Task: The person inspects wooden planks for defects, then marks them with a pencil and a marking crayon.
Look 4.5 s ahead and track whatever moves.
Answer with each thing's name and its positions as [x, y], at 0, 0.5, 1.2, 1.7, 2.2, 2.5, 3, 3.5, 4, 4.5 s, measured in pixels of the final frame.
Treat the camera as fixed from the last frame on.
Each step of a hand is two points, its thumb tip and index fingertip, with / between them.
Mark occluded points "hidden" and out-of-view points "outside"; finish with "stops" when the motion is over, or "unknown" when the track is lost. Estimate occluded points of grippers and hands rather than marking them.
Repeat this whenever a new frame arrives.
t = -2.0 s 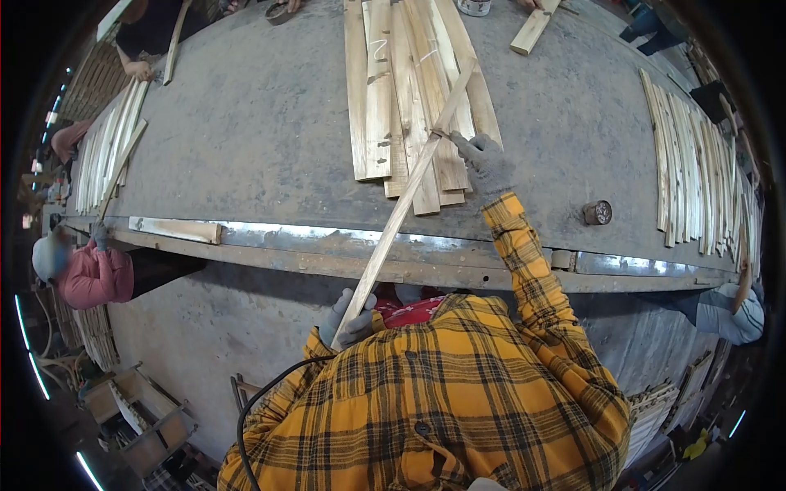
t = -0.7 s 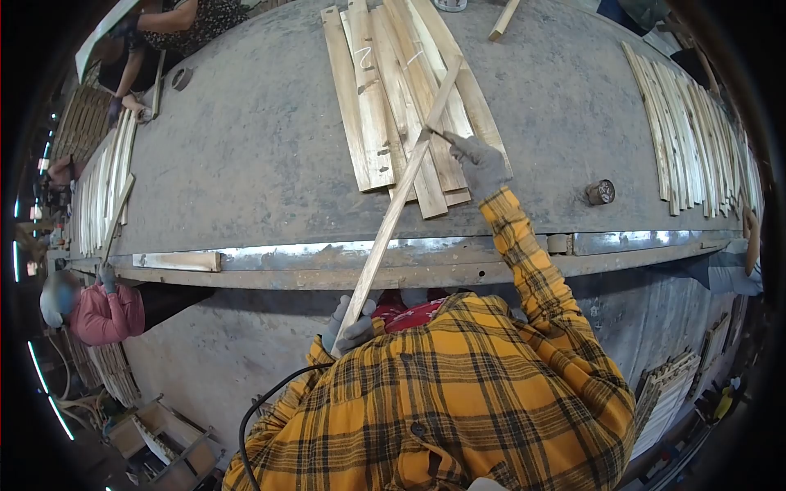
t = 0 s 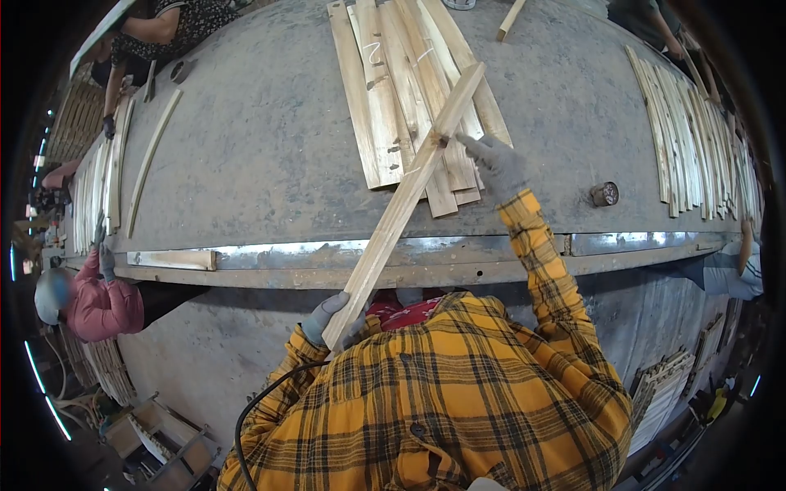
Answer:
wooden plank with a brown knot: [405, 200] [406, 195] [421, 195] [492, 212] [509, 199] [544, 201] [703, 138] [677, 127] stops
thin metal putty knife: [457, 139] [459, 139] [480, 185] [502, 229] [523, 236] [551, 244] [664, 191] [632, 155] [654, 161] [551, 214]
small can of brown putty: [604, 195] [604, 195] [604, 195] [604, 195] [604, 195] [604, 195] [604, 195] [604, 195] [604, 195] [586, 196]
pale plank with a dark knot: [511, 17] [511, 17] [511, 17] [511, 17] [511, 17] [511, 17] [511, 17] [511, 17] [525, 56] [534, 72]
left hand: [343, 290]/[366, 307] [340, 287]/[359, 305] [368, 252]/[396, 274] [467, 253]/[489, 272] [511, 309]/[492, 265] [484, 240]/[478, 225] [535, 107]/[520, 92] [500, 127]/[483, 110] [512, 121]/[488, 116] [517, 144]/[504, 142]
right hand: [475, 155]/[459, 138] [479, 158]/[460, 140] [472, 204]/[467, 196] [490, 235]/[492, 221] [497, 247]/[511, 226] [527, 258]/[539, 234] [651, 198]/[663, 173] [631, 158]/[642, 151] [651, 169]/[663, 161] [557, 224]/[555, 182]

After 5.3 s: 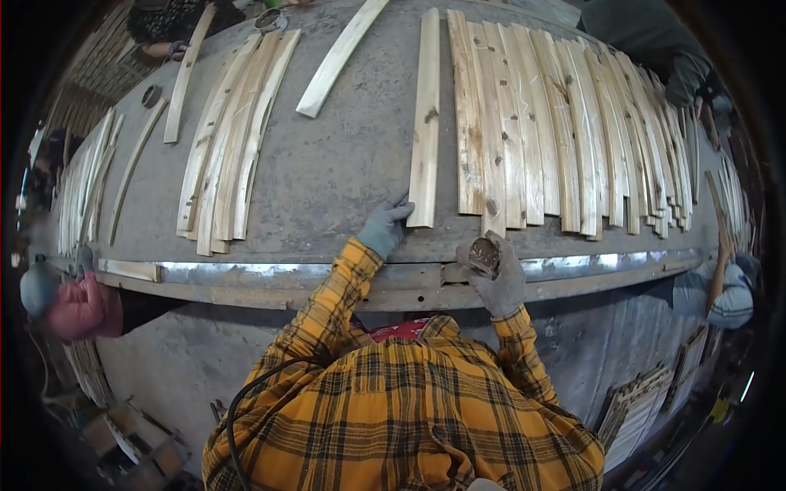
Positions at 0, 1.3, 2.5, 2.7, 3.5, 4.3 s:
thin metal putty knife: hidden [364, 189] [328, 187] [322, 187] [341, 189] [339, 193]
small can of brown putty: [481, 255] hidden [432, 222] stops
pale plank with a dark knot: [426, 119] [329, 153] [301, 160] [300, 161] [319, 179] [305, 184]
left hand: [413, 204]/[412, 182] [309, 257]/[310, 226] [279, 262]/[283, 231] [280, 264]/[284, 234] [306, 289]/[300, 245] [282, 281]/[269, 235]
right hand: [462, 270]/[489, 235] [381, 205]/[374, 183] [328, 195]/[317, 174] [334, 200]/[330, 177] [359, 209]/[353, 192] [360, 216]/[345, 192]

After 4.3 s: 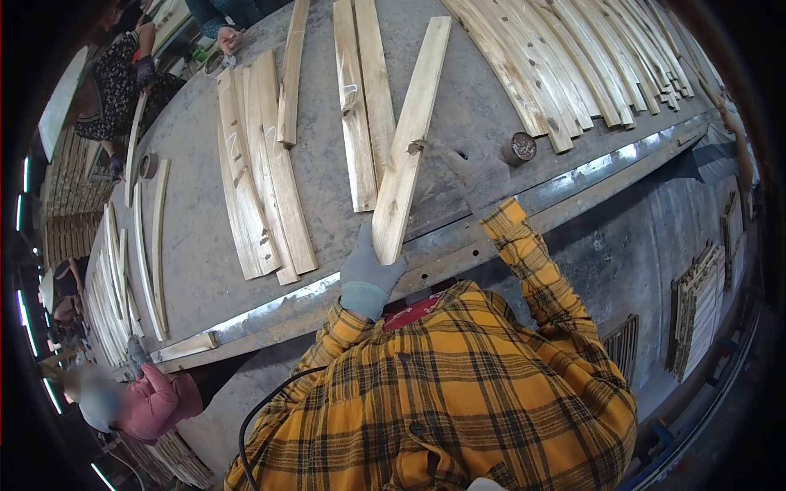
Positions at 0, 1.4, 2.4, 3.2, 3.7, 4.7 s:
thin metal putty knife: [430, 147] [419, 149] [424, 169] hidden hidden hidden
small can of brown putty: [518, 149] [518, 149] [518, 149] [527, 148] [461, 209] [383, 205]
pale plank with a dark knot: [411, 137] [407, 140] [400, 140] [442, 70] [442, 70] hidden
plain tan wooden plank: [377, 96] [377, 96] [377, 96] [377, 96] [380, 96] [434, 66]
wooden plank with a white chalk mark: [352, 104] [352, 104] [352, 104] [352, 104] [356, 95] [400, 74]
brownish wooden plank: [278, 166] [278, 166] [278, 166] [278, 166] [278, 166] [260, 149]
left hand: [406, 259]/[368, 219] [402, 264]/[383, 225] [395, 264]/[376, 226] [437, 159]/[404, 129] [405, 154]/[366, 136] [310, 181]/[285, 165]
right hand: [458, 163]/[439, 143] [442, 169]/[434, 152] [432, 178]/[425, 159] [508, 151]/[530, 138] [442, 210]/[465, 191] [367, 214]/[384, 187]

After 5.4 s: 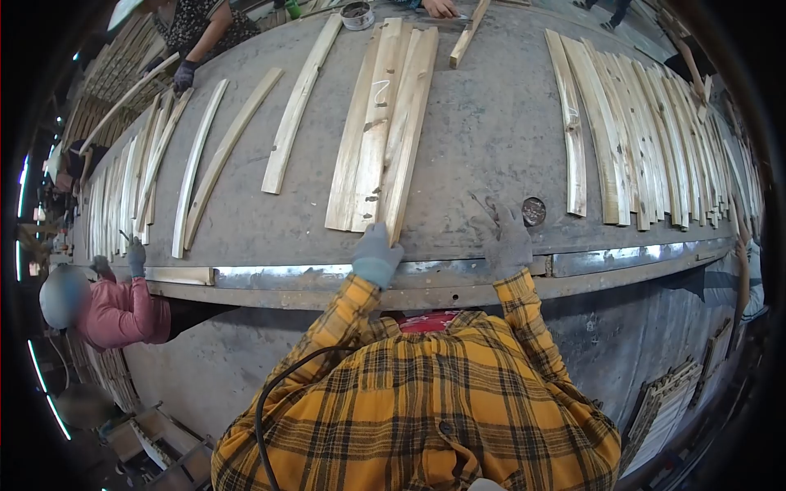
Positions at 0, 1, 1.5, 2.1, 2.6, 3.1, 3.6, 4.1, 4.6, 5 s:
thin metal putty knife: [483, 209] [455, 210] [592, 159] [531, 131] [410, 204] [430, 226] [423, 226] [410, 218] [405, 211] [407, 220]
brownish wooden plank: [411, 135] [430, 184] [579, 135] [556, 117] [556, 117] hidden hidden hidden hidden hidden
knotty plank chalked with a 2: [377, 123] [377, 123] [381, 119] [355, 164] [387, 189] [416, 199] [418, 195] [423, 195] stops
left hand: [396, 248]/[381, 230] [383, 257]/[388, 265] [384, 199]/[358, 178] [337, 256]/[330, 231] [323, 297]/[314, 251] [346, 287]/[344, 238] [340, 279]/[342, 230] stops
right hand: [474, 223]/[492, 200] [429, 227]/[458, 191] [576, 170]/[597, 151] [525, 142]/[540, 123] [417, 221]/[414, 203] [432, 239]/[432, 224] [435, 242]/[420, 219] [430, 243]/[417, 216] [427, 237]/[415, 213] [432, 246]/[418, 219]

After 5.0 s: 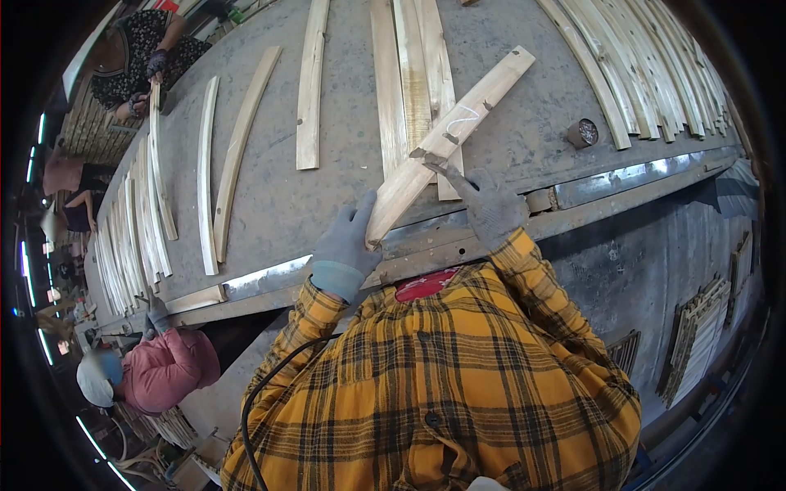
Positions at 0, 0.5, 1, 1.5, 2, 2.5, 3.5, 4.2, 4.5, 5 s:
thin metal putty knife: [436, 168] [438, 157] [423, 166] [405, 178] [388, 189] [398, 208] [265, 231] [264, 240] [249, 253] [247, 271]
small can of brown putty: [582, 134] [582, 134] [581, 131] [573, 129] [371, 211] stops
knotty plank chalked with a 2: [447, 137] [414, 140] [383, 143] [275, 199] [279, 222] [277, 230] [258, 237] [250, 240] [246, 246] [241, 252]
right hand: [471, 191]/[449, 164] [469, 183]/[450, 156] [566, 135]/[595, 100] [553, 135]/[561, 115] [398, 205]/[395, 185] [403, 213]/[400, 203] [297, 245]/[273, 231] [284, 252]/[272, 241] [273, 267]/[255, 255] [270, 281]/[253, 271]

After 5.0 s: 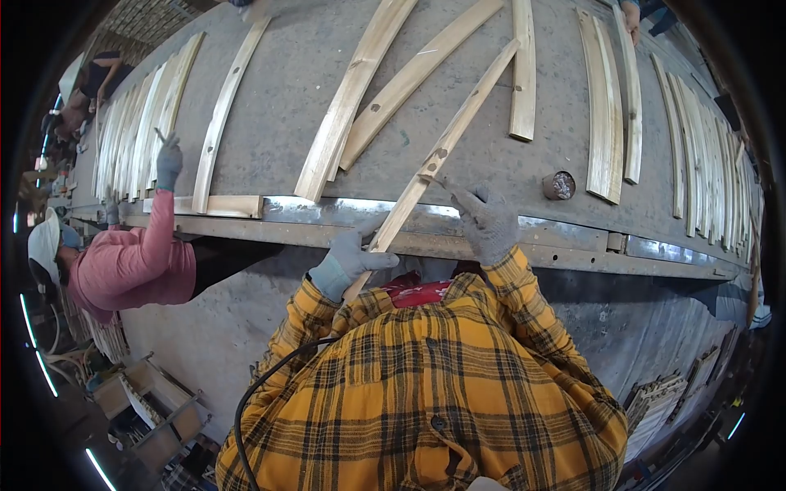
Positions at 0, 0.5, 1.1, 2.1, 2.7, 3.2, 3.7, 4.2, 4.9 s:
thin metal putty knife: [440, 183] [434, 183] [442, 150] [485, 158] [428, 198] [401, 236] [418, 240] [415, 235] [455, 159]
knotty plank chalked with a 2: [435, 162] [427, 166] [414, 168] [398, 171] [404, 149] [434, 145] [440, 150] [436, 147] [401, 144]
left hand: [398, 262]/[391, 214] [389, 263]/[385, 218] [371, 272]/[368, 223] [345, 258]/[354, 245] [360, 206]/[376, 221] [397, 195]/[409, 208] [408, 197]/[419, 206] [402, 193]/[409, 201] [349, 216]/[365, 224]
right hand: [464, 204]/[453, 186] [461, 207]/[445, 189] [464, 175]/[456, 155] [488, 178]/[490, 166] [434, 213]/[433, 193] [425, 278]/[414, 245] [440, 280]/[435, 252] [442, 274]/[429, 246] [457, 183]/[459, 168]

